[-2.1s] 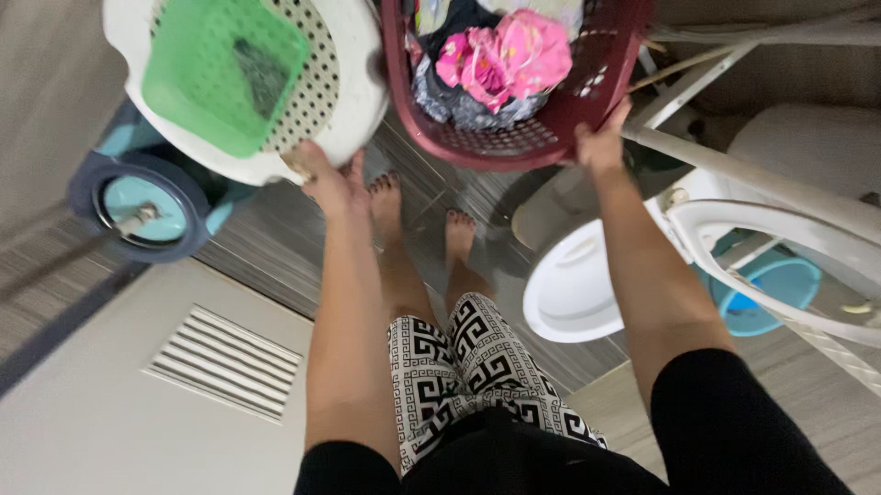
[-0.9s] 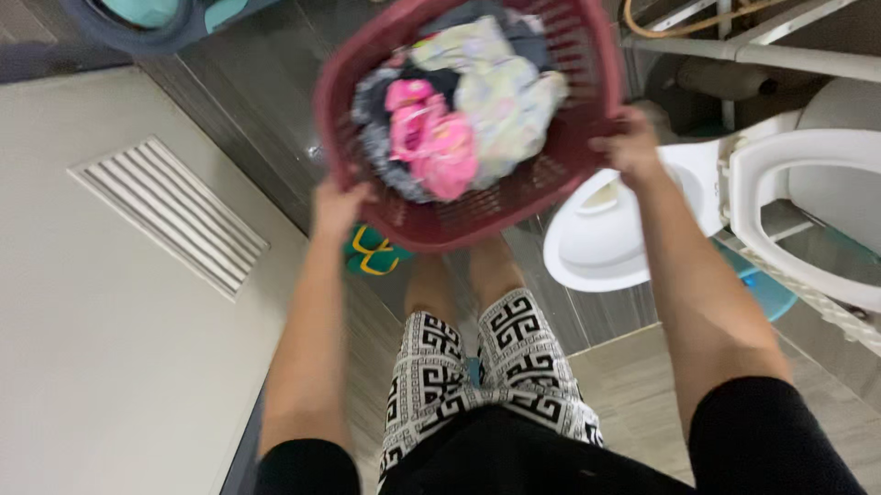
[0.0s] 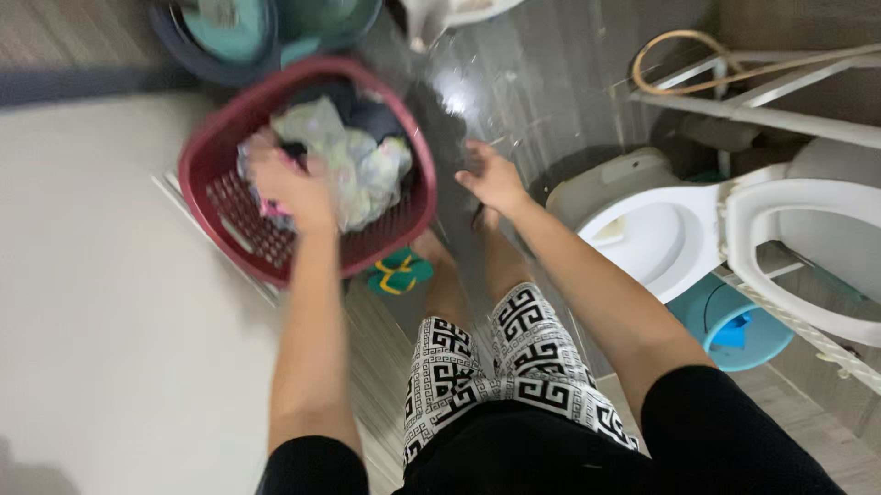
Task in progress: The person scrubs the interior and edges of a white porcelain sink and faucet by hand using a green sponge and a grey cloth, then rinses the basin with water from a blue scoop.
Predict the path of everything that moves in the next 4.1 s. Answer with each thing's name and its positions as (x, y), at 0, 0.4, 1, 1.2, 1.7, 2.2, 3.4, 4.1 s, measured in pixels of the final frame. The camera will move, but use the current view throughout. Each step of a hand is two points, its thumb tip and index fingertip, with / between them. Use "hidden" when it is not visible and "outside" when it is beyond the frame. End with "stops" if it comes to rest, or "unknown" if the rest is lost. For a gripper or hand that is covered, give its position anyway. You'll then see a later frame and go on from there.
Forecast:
left hand: (305, 156)/(267, 138) outside outside outside unknown
right hand: (459, 177)/(468, 143) (692, 74)/(713, 30) outside outside outside unknown

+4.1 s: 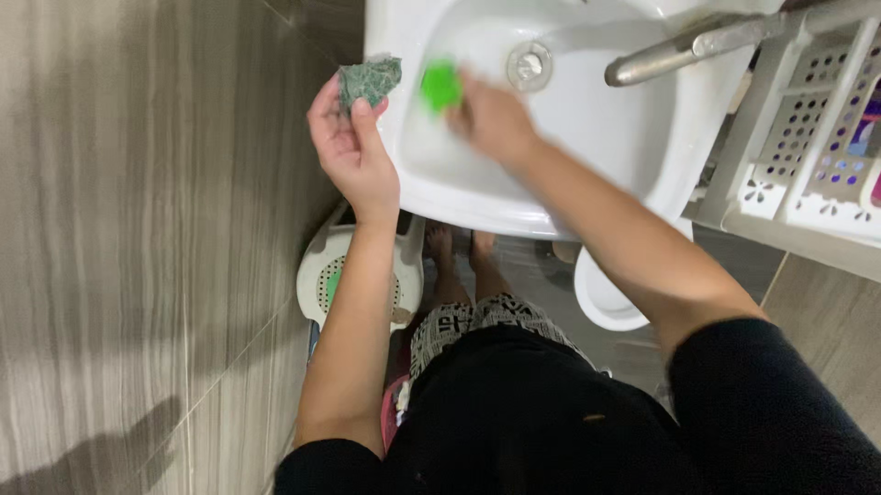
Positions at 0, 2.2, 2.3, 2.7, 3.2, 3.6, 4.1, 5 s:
grey-green scouring cloth: (369, 80) hidden (429, 135) (404, 114) (387, 82) (382, 69) (352, 90) outside
bright green scrub brush: (440, 85) (342, 316) (340, 326) (346, 304) hidden hidden hidden hidden
right hand: (446, 126)/(446, 96) (368, 350)/(357, 344) (368, 361)/(362, 354) (368, 331)/(354, 319) (376, 151)/(383, 87) (368, 145)/(376, 69) (363, 125)/(353, 96) (458, 18)/outside

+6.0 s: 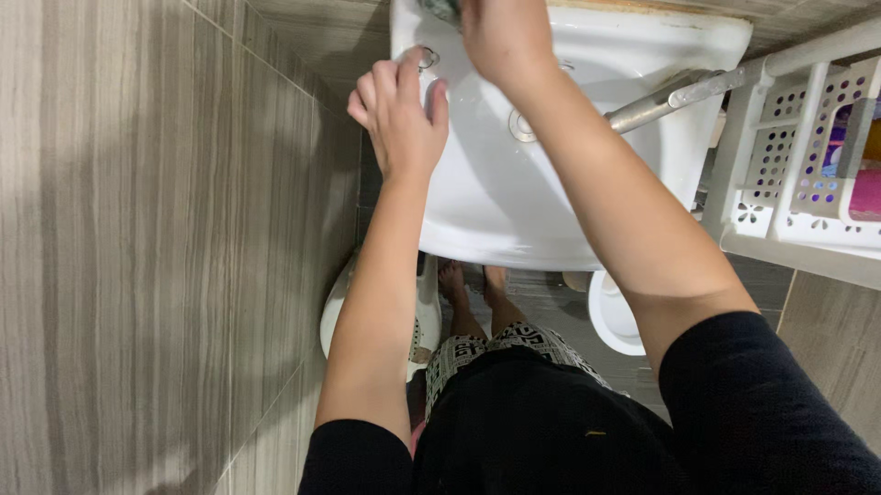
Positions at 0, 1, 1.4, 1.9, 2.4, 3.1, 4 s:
grey-green scouring cloth: (439, 8) outside outside outside (585, 26) (570, 54) (542, 23)
left hand: (442, 90)/(420, 55) (396, 106)/(379, 85) (397, 113)/(387, 92) (407, 114)/(388, 77) (480, 60)/(520, 8) (414, 100)/(427, 62) (467, 88)/(480, 46)
right hand: (464, 2)/outside (420, 42)/(401, 13) (533, 52)/(518, 7) (520, 73)/(512, 15) (586, 57)/(582, 34) (585, 62)/(582, 39) (554, 36)/(557, 17)

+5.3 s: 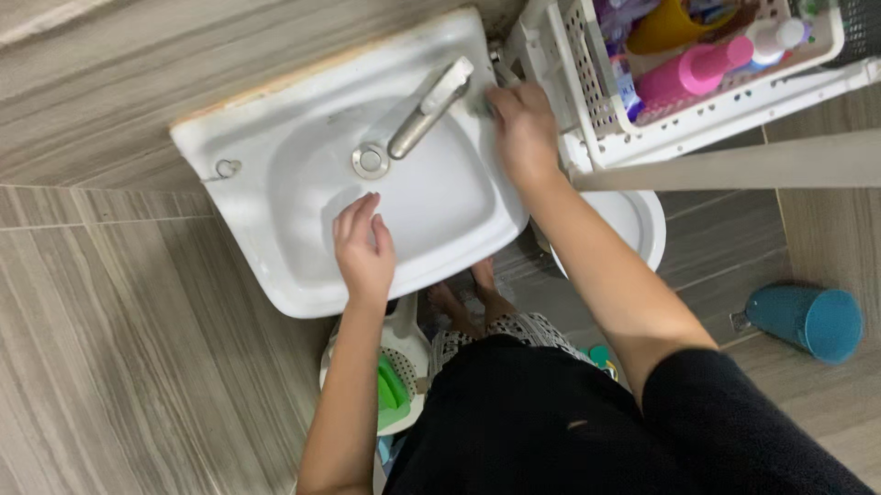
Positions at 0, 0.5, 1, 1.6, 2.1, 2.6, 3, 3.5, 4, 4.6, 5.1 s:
grey-green scouring cloth: (493, 99) (470, 99) (458, 108) (387, 203) (448, 73) (444, 60) (458, 57) (432, 80) (451, 142) (491, 147) (488, 137)
left hand: (377, 218)/(375, 195) (388, 228)/(388, 210) (392, 229)/(390, 213) (387, 197)/(379, 181) (428, 91)/(438, 73) (417, 82)/(425, 78) (431, 76)/(435, 75) (413, 89)/(423, 74) (445, 153)/(441, 145) (489, 165)/(491, 156) (485, 153)/(487, 145)
right hand: (501, 111)/(490, 94) (478, 112)/(473, 100) (466, 126)/(451, 114) (405, 208)/(392, 190) (469, 221)/(461, 213) (467, 215)/(464, 209) (462, 219)/(461, 211) (462, 223)/(461, 217) (479, 224)/(470, 213) (533, 257)/(526, 247) (540, 257)/(531, 246)

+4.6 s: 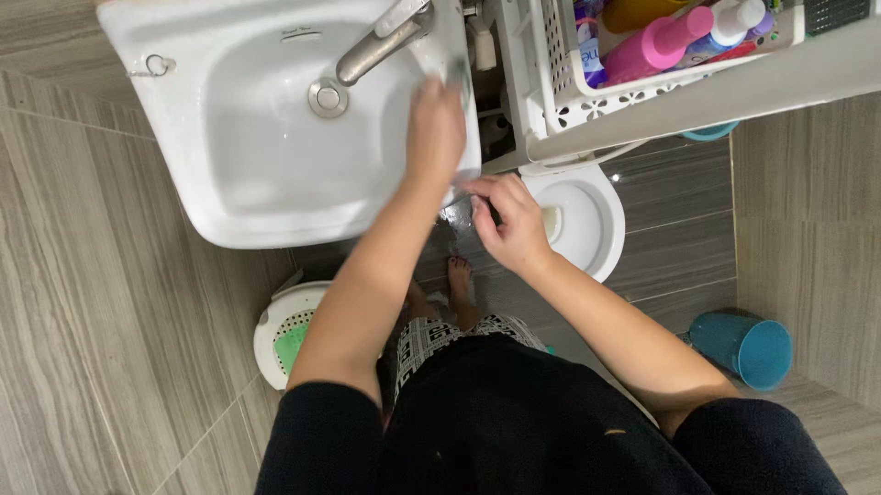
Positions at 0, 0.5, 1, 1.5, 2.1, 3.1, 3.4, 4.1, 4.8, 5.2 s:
grey-green scouring cloth: (456, 77) (455, 66) (447, 52) (468, 135) (403, 170) (231, 205) (311, 230) (214, 225) (238, 230) (334, 226)
left hand: (451, 98)/(455, 88) (450, 85)/(454, 76) (441, 73)/(449, 62) (455, 165)/(460, 155) (205, 203)/(163, 196) (170, 227)/(189, 190) (220, 221)/(202, 203) stops
right hand: (478, 200)/(470, 186) (486, 202)/(475, 185) (485, 200)/(476, 186) (480, 171)/(471, 132) (381, 250)/(389, 170) (272, 277)/(230, 210) (343, 255)/(306, 225) (256, 236)/(211, 222) (276, 240)/(228, 231) (370, 233)/(318, 227)

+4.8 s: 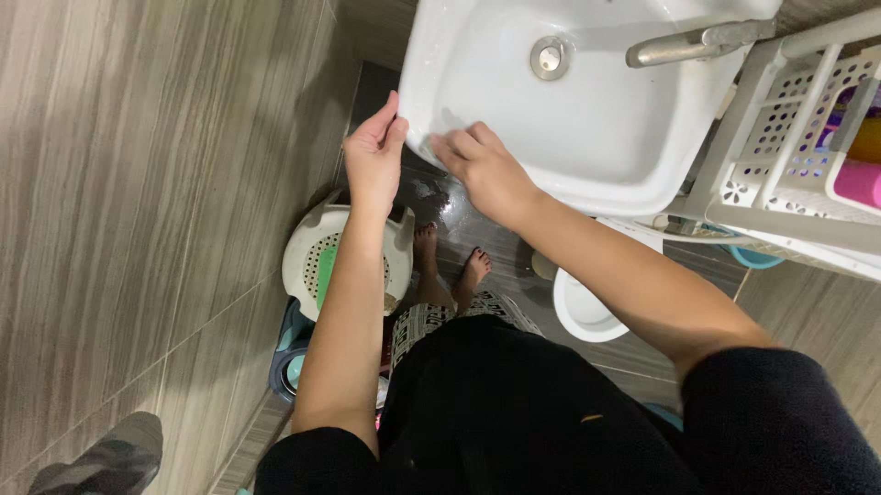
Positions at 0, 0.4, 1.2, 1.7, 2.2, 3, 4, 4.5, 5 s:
grey-green scouring cloth: (440, 142) (523, 188) (587, 204) (540, 190) (460, 146) (399, 52) (454, 126) (462, 123) (622, 142)
left hand: (403, 120)/(396, 94) (402, 116)/(394, 91) (414, 118)/(404, 95) (413, 119)/(403, 93) (403, 118)/(401, 103) (325, 93)/(384, 112) (405, 52)/(395, 17) (416, 62)/(427, 22) (418, 66)/(429, 24)
right hand: (466, 170)/(432, 137) (547, 211)/(514, 181) (627, 233)/(592, 202) (547, 206)/(527, 184) (481, 181)/(462, 139) (382, 125)/(409, 33) (460, 165)/(459, 127) (441, 170)/(458, 124) (577, 166)/(610, 146)

